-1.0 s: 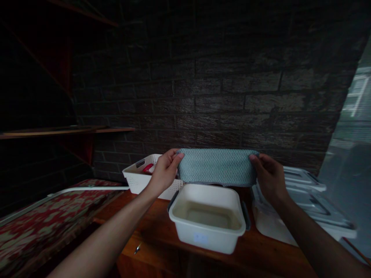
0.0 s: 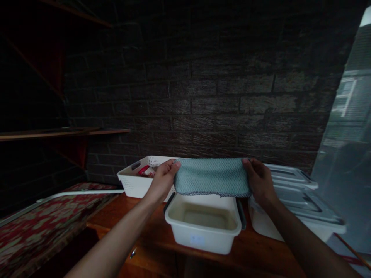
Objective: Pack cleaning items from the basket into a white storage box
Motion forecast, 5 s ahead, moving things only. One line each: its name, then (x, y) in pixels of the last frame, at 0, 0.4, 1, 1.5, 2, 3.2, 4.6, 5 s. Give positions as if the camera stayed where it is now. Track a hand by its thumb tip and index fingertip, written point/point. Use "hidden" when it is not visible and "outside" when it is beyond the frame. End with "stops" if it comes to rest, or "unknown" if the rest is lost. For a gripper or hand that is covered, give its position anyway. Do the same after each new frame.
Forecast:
teal patterned cleaning cloth: (212, 177) (210, 177) (212, 170) (223, 169) (214, 172) (199, 178) (214, 188) (208, 176)
left hand: (181, 162)/(184, 166) (179, 162)/(184, 164) (180, 173)/(196, 171) (206, 184)/(201, 174) (202, 190)/(191, 168) (189, 176)/(195, 172) (196, 159)/(198, 163) (188, 148)/(191, 151)
right hand: (245, 161)/(248, 170) (243, 157)/(246, 166) (243, 148)/(244, 158) (254, 145)/(254, 154) (240, 155)/(243, 155) (209, 201)/(207, 201) (203, 177)/(212, 180) (220, 182)/(223, 179)

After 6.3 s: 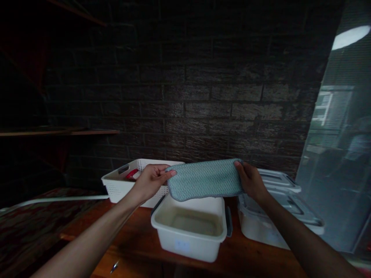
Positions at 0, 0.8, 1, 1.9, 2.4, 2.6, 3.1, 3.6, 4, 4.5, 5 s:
teal patterned cleaning cloth: (205, 179) (207, 183) (205, 180) (205, 169) (204, 172) (203, 172) (203, 173) (202, 179) (202, 178) (202, 175) (200, 180)
left hand: (178, 173)/(180, 176) (171, 161)/(176, 167) (169, 161)/(171, 170) (169, 156)/(171, 159) (170, 156)/(171, 163) (169, 155)/(170, 163) (167, 157)/(170, 161) (166, 159)/(167, 170) (163, 161)/(165, 171) (168, 159)/(169, 166) (169, 162)/(169, 169)
right hand: (236, 164)/(242, 175) (238, 163)/(232, 167) (242, 162)/(238, 173) (245, 157)/(244, 168) (237, 158)/(238, 169) (234, 160)/(233, 170) (235, 162)/(237, 173) (237, 163)/(240, 178) (240, 164)/(242, 179) (238, 160)/(238, 174) (228, 166)/(231, 181)

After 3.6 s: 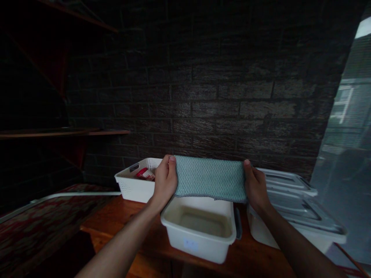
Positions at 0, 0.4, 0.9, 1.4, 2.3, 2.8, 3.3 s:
teal patterned cleaning cloth: (210, 178) (210, 178) (210, 174) (208, 180) (199, 215) (203, 205) (206, 195)
right hand: (246, 163)/(249, 179) (250, 164)/(252, 179) (247, 160)/(247, 175) (236, 166)/(239, 181) (232, 204)/(235, 210) unknown

